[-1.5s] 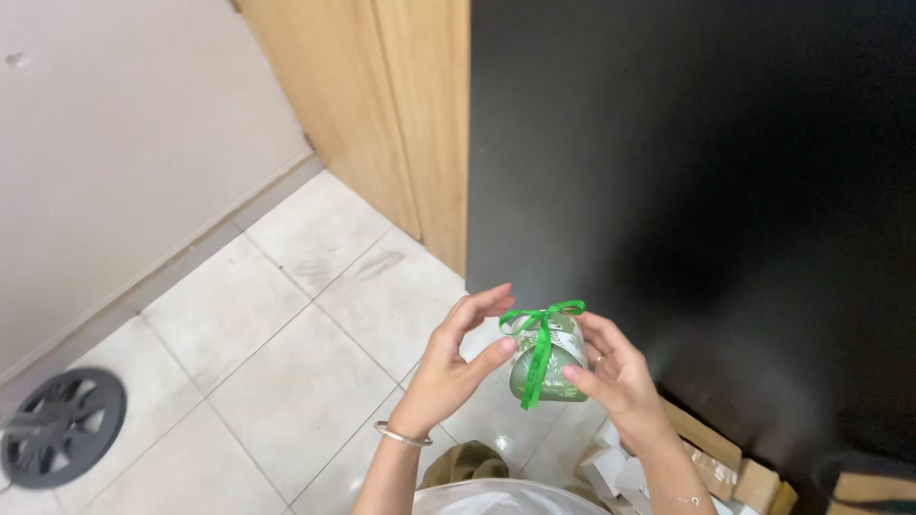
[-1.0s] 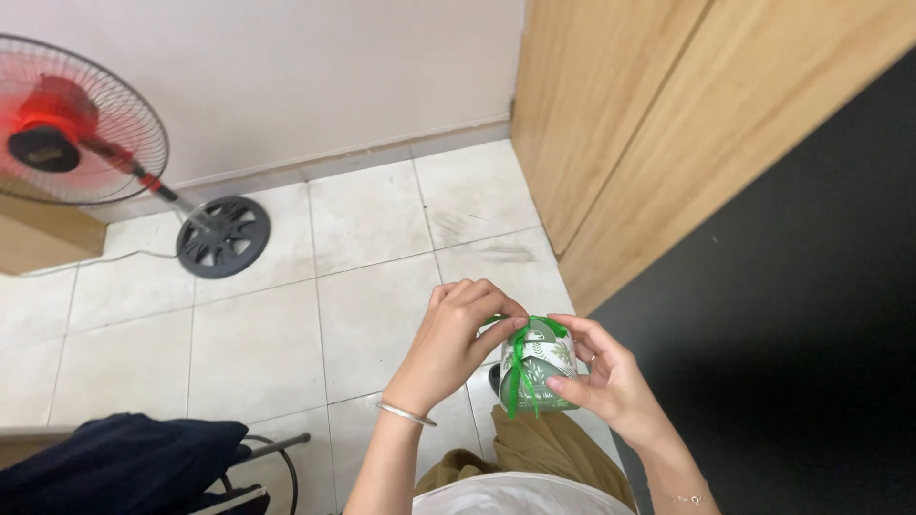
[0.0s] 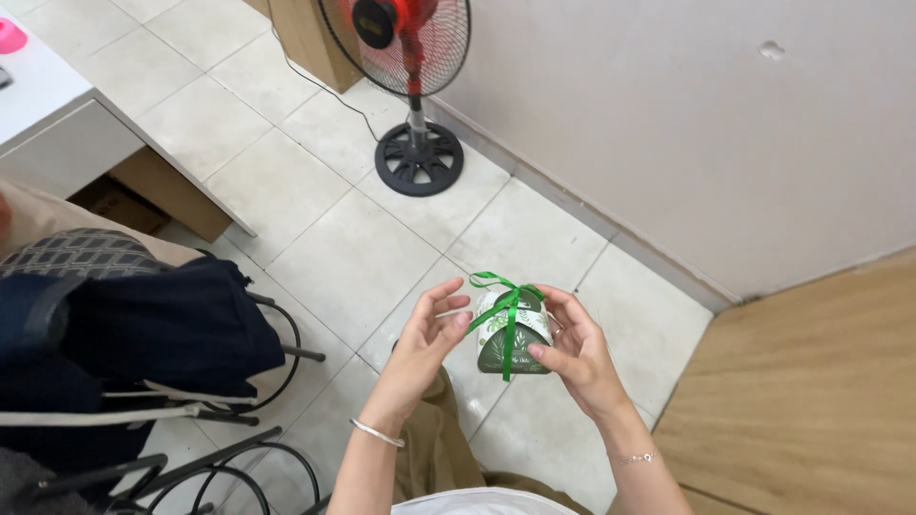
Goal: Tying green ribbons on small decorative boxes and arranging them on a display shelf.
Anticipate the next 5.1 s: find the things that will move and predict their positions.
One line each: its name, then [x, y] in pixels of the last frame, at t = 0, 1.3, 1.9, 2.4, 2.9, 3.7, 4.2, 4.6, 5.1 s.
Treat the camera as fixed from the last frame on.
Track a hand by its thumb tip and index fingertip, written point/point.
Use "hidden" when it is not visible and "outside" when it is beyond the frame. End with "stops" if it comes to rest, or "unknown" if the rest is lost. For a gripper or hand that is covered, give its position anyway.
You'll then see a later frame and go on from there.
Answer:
green and white gift box with ribbon: [514, 333] outside outside outside outside outside outside outside outside
left hand: [466, 319]/[462, 284] outside outside outside outside outside outside outside outside
right hand: [531, 349]/[532, 290] outside outside outside outside outside outside outside outside

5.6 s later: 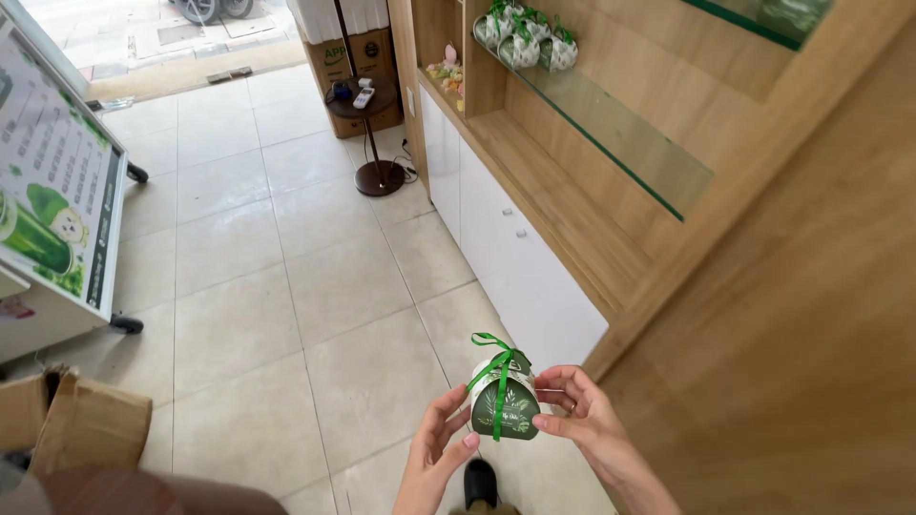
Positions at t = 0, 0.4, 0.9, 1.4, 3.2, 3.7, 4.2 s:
green and white gift box with ribbon: [504, 396] [506, 237] [518, 138] [534, 89] [546, 80] [546, 80] hidden
left hand: [476, 441]/[463, 395] [472, 268]/[470, 247] [495, 159]/[487, 137] [499, 96]/[496, 59] [484, 117]/[509, 91] [452, 154]/[486, 152] [435, 219]/[461, 229]
right hand: [536, 421]/[540, 379] [524, 245]/[535, 221] [518, 147]/[540, 127] [526, 100]/[560, 72] unknown

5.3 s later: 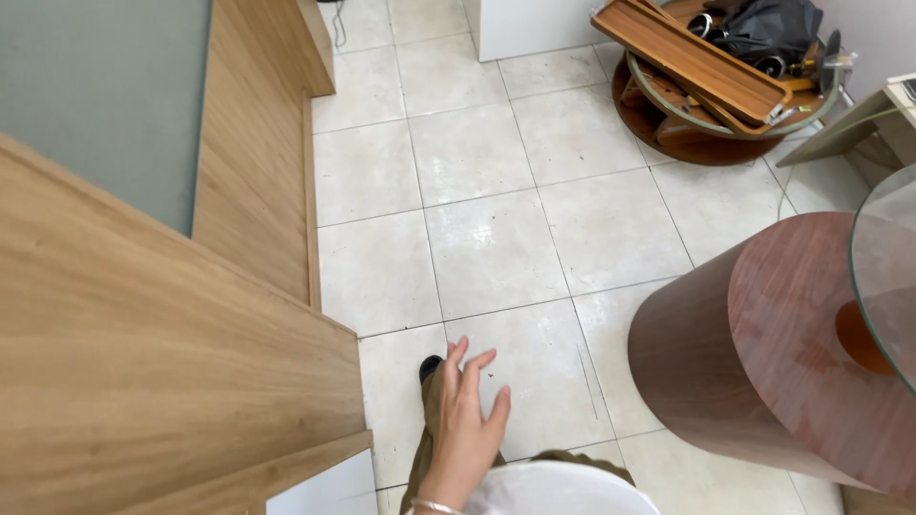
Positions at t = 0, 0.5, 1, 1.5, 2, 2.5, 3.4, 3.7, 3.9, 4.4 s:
left hand: [505, 390]/[490, 354] [402, 216]/[397, 196] [393, 67]/[377, 54] outside outside outside outside outside outside outside

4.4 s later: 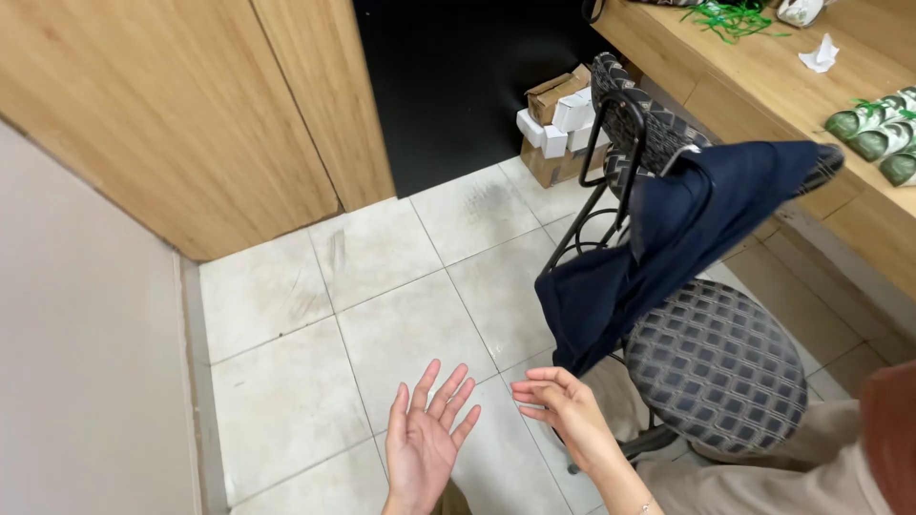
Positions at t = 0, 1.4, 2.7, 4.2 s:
left hand: [401, 386]/[441, 360] [519, 32]/[528, 36] outside/[733, 12] [824, 11]/[826, 24]
right hand: [539, 383]/[527, 375] [567, 58]/[569, 60] [757, 47]/[759, 48] [865, 111]/[871, 107]

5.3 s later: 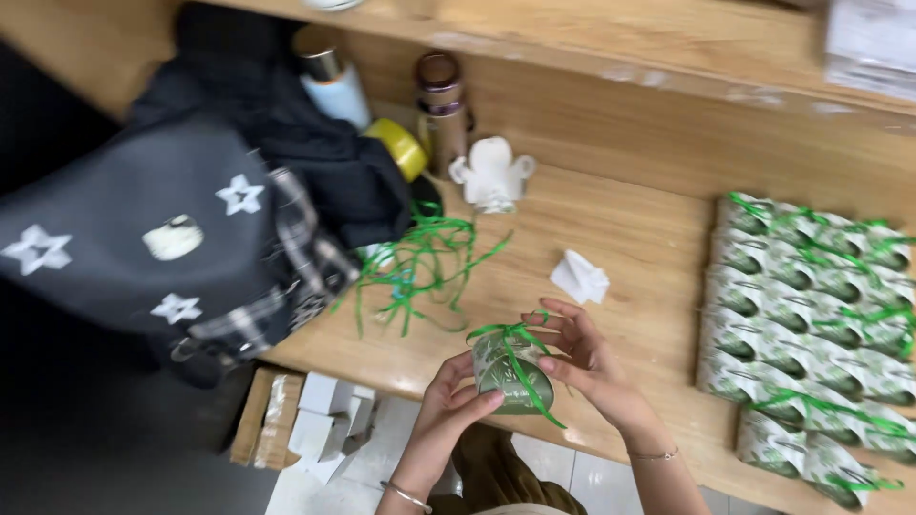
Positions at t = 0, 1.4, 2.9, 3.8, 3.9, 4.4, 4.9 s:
green and white gift box with ribbon: [511, 372] outside outside outside outside hidden hidden
left hand: [500, 400]/[485, 354] outside outside unknown
right hand: [541, 361]/[539, 304] outside outside unknown

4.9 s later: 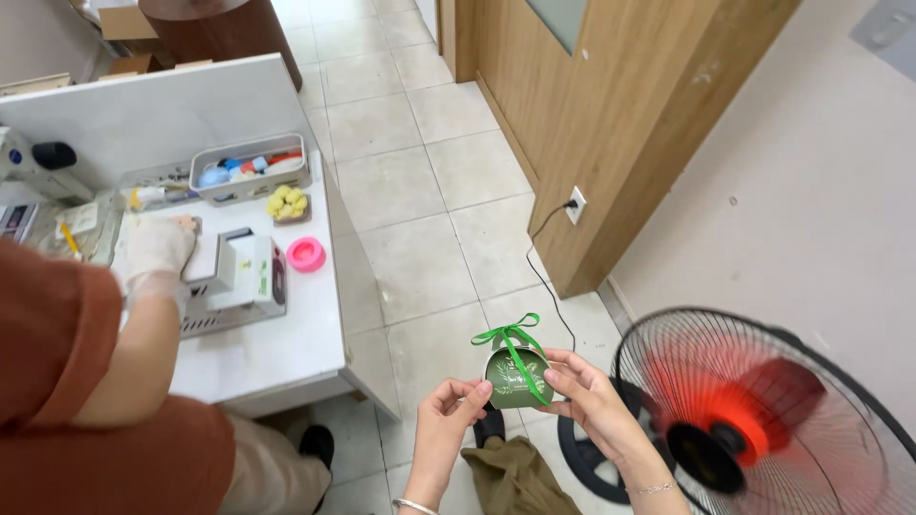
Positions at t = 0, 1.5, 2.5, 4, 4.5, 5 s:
green and white gift box with ribbon: [517, 370] outside outside outside outside outside
left hand: [483, 384]/[479, 401] outside outside outside outside outside
right hand: [551, 371]/[535, 356] outside outside outside outside outside

